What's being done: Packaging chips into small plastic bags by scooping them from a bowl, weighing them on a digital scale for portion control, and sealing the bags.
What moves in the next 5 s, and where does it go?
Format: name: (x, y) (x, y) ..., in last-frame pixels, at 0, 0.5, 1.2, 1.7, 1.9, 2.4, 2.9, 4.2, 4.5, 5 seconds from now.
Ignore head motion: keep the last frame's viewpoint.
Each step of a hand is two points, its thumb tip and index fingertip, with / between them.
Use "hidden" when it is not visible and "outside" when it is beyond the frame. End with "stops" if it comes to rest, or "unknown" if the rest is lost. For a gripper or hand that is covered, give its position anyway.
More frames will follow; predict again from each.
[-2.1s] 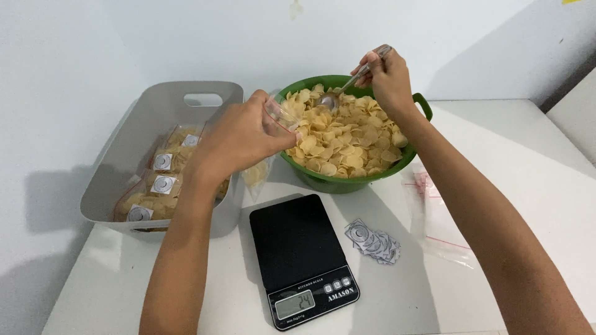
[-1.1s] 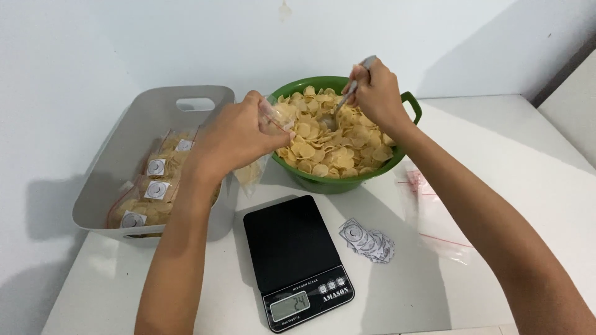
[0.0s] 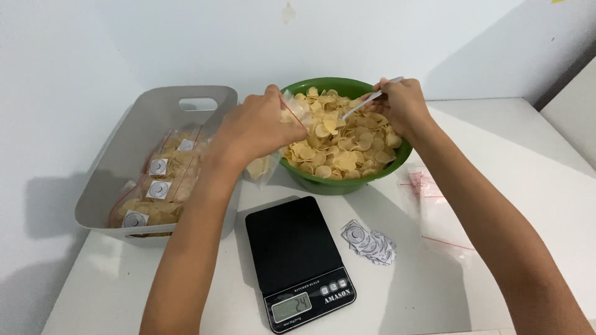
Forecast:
metal spoon: (359, 106) (367, 75) (338, 63) (405, 108) (401, 124) (367, 151) (357, 150) (385, 95) (386, 77) (331, 82)
small clear zip bag of chips: (277, 138) (300, 130) (291, 141) (238, 138) (230, 137) (227, 139) (240, 132) (296, 135) (300, 138) (298, 141)
left hand: (320, 140)/(281, 119) (320, 138)/(287, 109) (313, 126)/(281, 106) (273, 112)/(243, 96) (261, 110)/(233, 89) (262, 113)/(229, 91) (275, 113)/(244, 95) (321, 141)/(283, 116) (325, 134)/(286, 112) (322, 128)/(283, 107)
right hand: (383, 80)/(373, 90) (400, 44)/(389, 56) (374, 20)/(362, 33) (437, 46)/(440, 71) (422, 77)/(418, 95) (378, 111)/(390, 138) (371, 142)/(374, 149) (434, 73)/(430, 83) (434, 42)/(433, 58) (357, 39)/(350, 52)

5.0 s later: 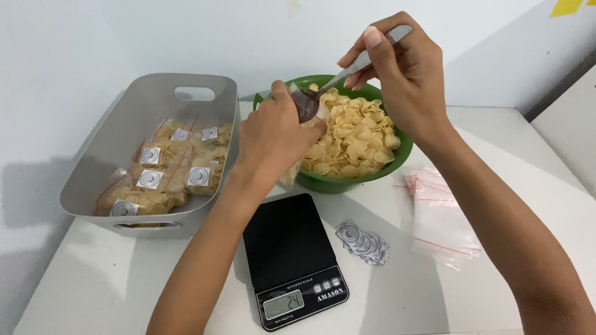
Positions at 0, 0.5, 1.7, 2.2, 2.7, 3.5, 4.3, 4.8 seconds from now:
metal spoon: (343, 74) (384, 121) (379, 148) stops
small clear zip bag of chips: (300, 135) (276, 121) (304, 131) (284, 214) (285, 231) stops
left hand: (325, 123)/(286, 99) (299, 99)/(263, 86) (342, 125)/(274, 85) (277, 230)/(267, 202) (278, 239)/(266, 215) (212, 211)/(207, 212) (221, 202)/(210, 225) (282, 186)/(274, 178)
right hand: (372, 31)/(362, 46) (419, 133)/(398, 137) (305, 167)/(313, 142) (302, 227)/(297, 204) (302, 241)/(302, 213) (367, 173)/(375, 189) (374, 165)/(396, 153) (423, 103)/(436, 75)

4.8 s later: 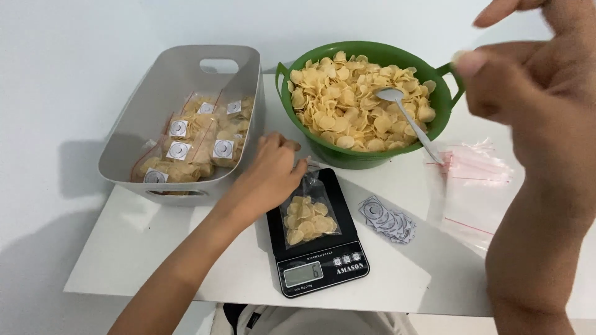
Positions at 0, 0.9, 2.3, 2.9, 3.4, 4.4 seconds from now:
metal spoon: (411, 122) (411, 122) (411, 122) (419, 98) (404, 53) (453, 54)
small clear zip bag of chips: (307, 205) (328, 173) (356, 100) (296, 67) (305, 75) (307, 81)
left hand: (304, 159)/(297, 151) (338, 150)/(335, 147) (371, 80)/(375, 71) (325, 26)/(311, 17) (336, 37)/(320, 32) (342, 51)/(314, 38)
right hand: (468, 59)/(486, 24) (414, 113)/(358, 104) (418, 83)/(421, 35) (459, 126)/(456, 134) (420, 34)/(415, 40) (494, 22)/(476, 39)

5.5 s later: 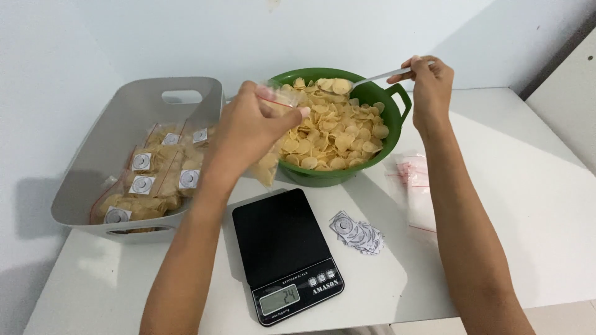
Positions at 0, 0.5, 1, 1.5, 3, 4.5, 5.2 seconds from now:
metal spoon: (377, 77) (375, 74) (386, 43) (342, 133) (325, 147) stops
small clear zip bag of chips: (274, 135) (304, 144) (292, 136) (243, 110) (276, 230) stops
left hand: (307, 111)/(276, 104) (331, 132)/(289, 114) (320, 118)/(289, 108) (275, 84)/(223, 74) (262, 230)/(254, 213) (222, 214)/(227, 222) (260, 189)/(251, 174)
right hand: (416, 58)/(405, 69) (424, 35)/(409, 59) (450, 15)/(430, 24) (358, 170)/(347, 151) (288, 229)/(294, 207) (344, 166)/(356, 182) (337, 173)/(344, 179)

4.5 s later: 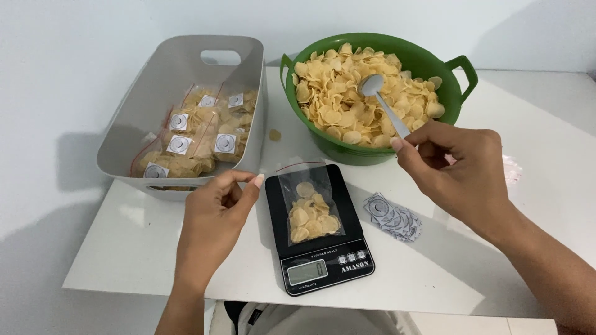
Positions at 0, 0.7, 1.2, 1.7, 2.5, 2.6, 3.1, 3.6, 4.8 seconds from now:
metal spoon: (387, 110) (387, 110) (387, 110) (387, 110) (387, 110) (387, 110) (387, 110) (387, 110) (408, 60)
small clear zip bag of chips: (309, 203) (309, 203) (311, 205) (334, 177) (352, 103) (353, 92) (352, 90) (352, 89) (282, 53)
left hand: (259, 180)/(262, 189) (298, 159)/(289, 143) (296, 159)/(294, 171) (328, 158)/(330, 169) (331, 47)/(333, 55) (346, 53)/outside (384, 102)/(376, 54) (374, 79)/(364, 62) (303, 20)/(285, 11)
right hand: (398, 142)/(409, 160) (389, 148)/(396, 156) (379, 160)/(384, 160) (422, 94)/(404, 73) (378, 84)/(383, 96) (371, 73)/(380, 87) (373, 52)/(381, 66) (385, 50)/(393, 5) (440, 47)/(429, 55)

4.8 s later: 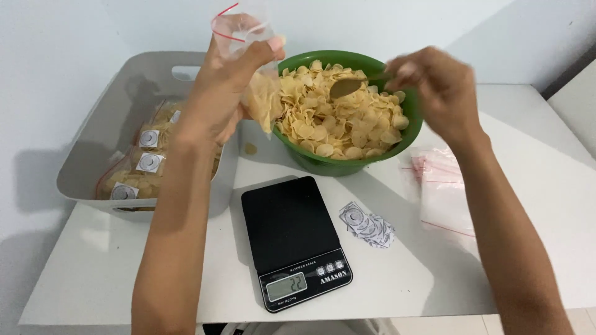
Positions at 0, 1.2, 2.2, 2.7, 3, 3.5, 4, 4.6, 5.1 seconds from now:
metal spoon: (374, 77) (395, 64) (378, 75) (373, 82) (366, 78) (369, 70) (382, 57) (334, 62) (391, 86)
small clear zip bag of chips: (255, 73) (284, 101) (284, 103) (286, 103) (281, 103) (286, 122) (295, 123) (287, 128) (245, 119)
left hand: (275, 41)/(257, 31) (317, 99)/(306, 75) (321, 101)/(295, 90) (321, 99)/(291, 91) (310, 102)/(278, 87) (314, 126)/(282, 104) (324, 125)/(290, 102) (319, 119)/(286, 95) (280, 113)/(249, 97)
right hand: (403, 65)/(394, 73) (425, 39)/(412, 53) (397, 52)/(385, 65) (392, 73)/(382, 78) (399, 68)/(388, 72) (412, 57)/(397, 66) (437, 28)/(418, 44) outside/(358, 28) (429, 20)/(413, 55)

